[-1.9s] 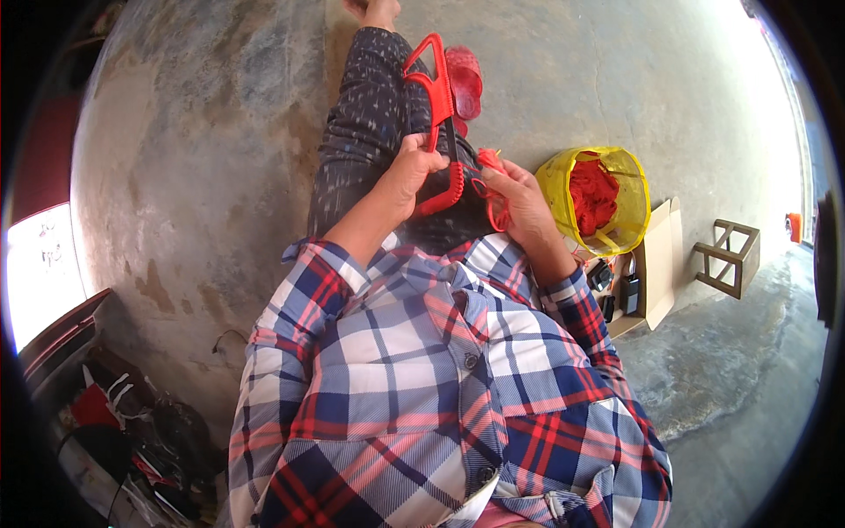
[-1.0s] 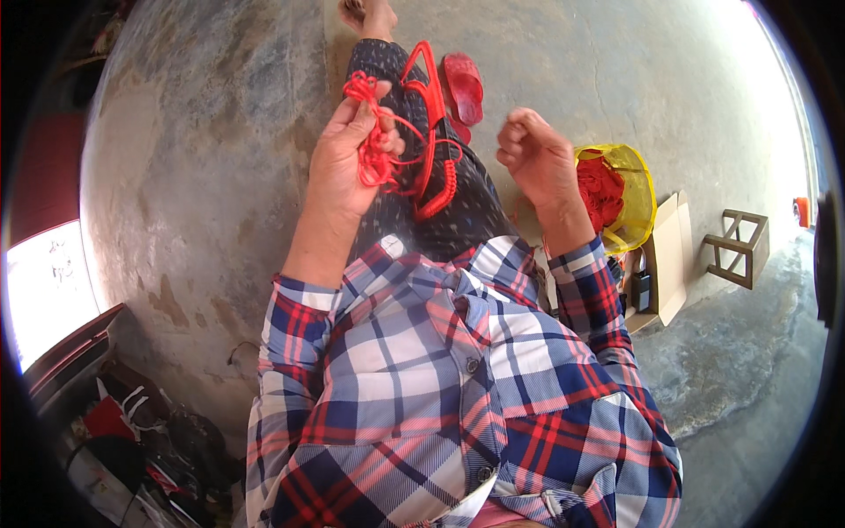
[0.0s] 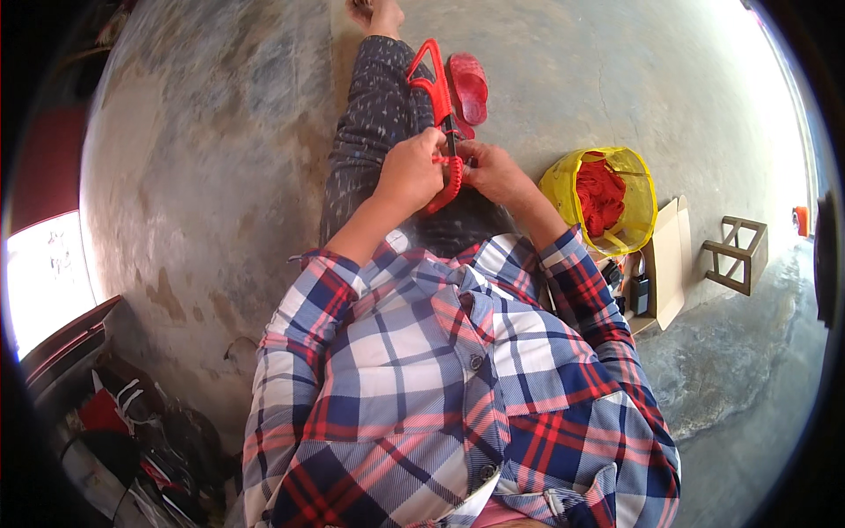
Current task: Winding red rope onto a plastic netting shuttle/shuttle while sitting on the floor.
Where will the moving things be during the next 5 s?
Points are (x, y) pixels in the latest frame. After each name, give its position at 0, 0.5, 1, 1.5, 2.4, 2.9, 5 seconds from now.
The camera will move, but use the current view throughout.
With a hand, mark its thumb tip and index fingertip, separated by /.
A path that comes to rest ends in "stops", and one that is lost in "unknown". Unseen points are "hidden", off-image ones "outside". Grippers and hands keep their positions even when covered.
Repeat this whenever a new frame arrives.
bundle of red rope: (441, 161) (651, 160) (516, 175) (537, 170) (631, 161) (649, 183) (483, 180)
red plastic shuttle frame: (442, 116) (445, 126) (460, 128) (448, 109) (453, 121) stops
left hand: (440, 161)/(441, 142) (452, 161)/(456, 142) (461, 172)/(464, 146) (473, 159)/(458, 130) (447, 141)/(453, 160) (447, 152)/(447, 157) (440, 162)/(438, 171)
right hand: (448, 173)/(447, 161) (664, 141)/(658, 136) (502, 174)/(501, 166) (530, 176)/(524, 165) (647, 134)/(623, 144) (668, 163)/(651, 171) (501, 177)/(485, 168)

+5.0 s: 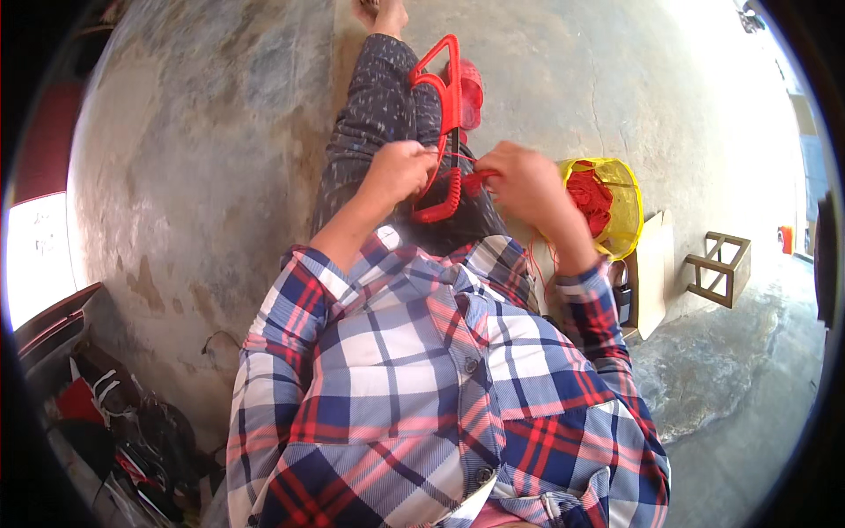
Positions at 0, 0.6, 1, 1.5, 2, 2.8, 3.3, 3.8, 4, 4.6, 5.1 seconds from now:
bundle of red rope: (478, 180) (553, 130) (677, 243) (575, 177) (529, 147) (512, 143) (499, 142) (508, 154) (523, 138) (548, 152) (508, 171)
red plastic shuttle frame: (450, 121) (450, 121) (448, 119) (462, 102) stops
left hand: (434, 158)/(431, 168) (442, 125)/(444, 147) (445, 148)/(448, 157) (484, 167)/(479, 157) (488, 160)/(484, 154) (474, 144)/(471, 135) (457, 110)/(454, 107) (489, 180)/(476, 172) (477, 116)/(460, 121) (482, 149)/(484, 139) (482, 113)/(478, 118)
right hand: (497, 178)/(481, 168) (571, 108)/(548, 114) (720, 230)/(698, 242) (619, 144)/(599, 146) (576, 131)/(538, 119) (514, 142)/(507, 137) (523, 132)/(506, 133) (531, 131)/(507, 129) (548, 134)/(526, 128) (580, 130)/(556, 128) (502, 164)/(494, 162)

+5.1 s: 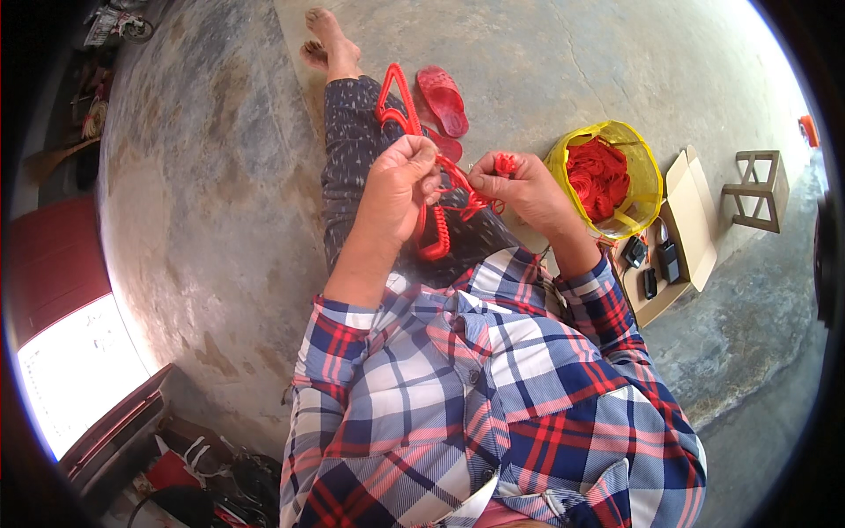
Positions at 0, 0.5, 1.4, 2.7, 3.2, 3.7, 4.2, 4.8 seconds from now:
bundle of red rope: (481, 187) (485, 189) (501, 183) (507, 188) (506, 209) (600, 158) (522, 167) (405, 154)
left hand: (434, 145)/(434, 150) (453, 164)/(455, 150) (455, 160)/(451, 151) (458, 166)/(458, 156) (401, 124)/(402, 121) (454, 172)/(456, 156) (430, 185)/(431, 167) (379, 125)/(392, 112)
right hand: (473, 183)/(469, 181) (474, 183)/(472, 183) (495, 164)/(495, 165) (507, 170)/(501, 172) (504, 209)/(505, 205) (630, 123)/(613, 118) (528, 162)/(521, 144) (459, 186)/(435, 211)

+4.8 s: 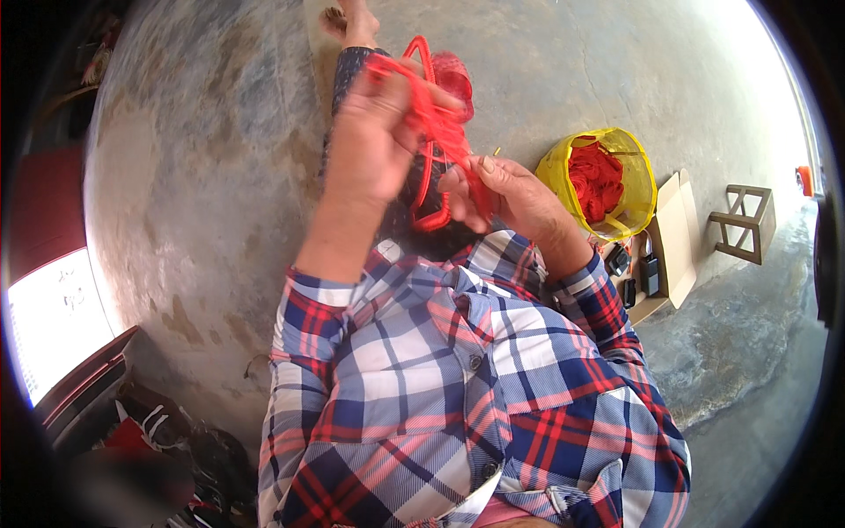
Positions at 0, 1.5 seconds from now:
bundle of red rope: (430, 119) (672, 175)
red plastic shuttle frame: (428, 145) (444, 126)
left hand: (413, 83)/(426, 75) (446, 172)/(451, 155)
right hand: (479, 162)/(447, 185) (703, 159)/(701, 153)

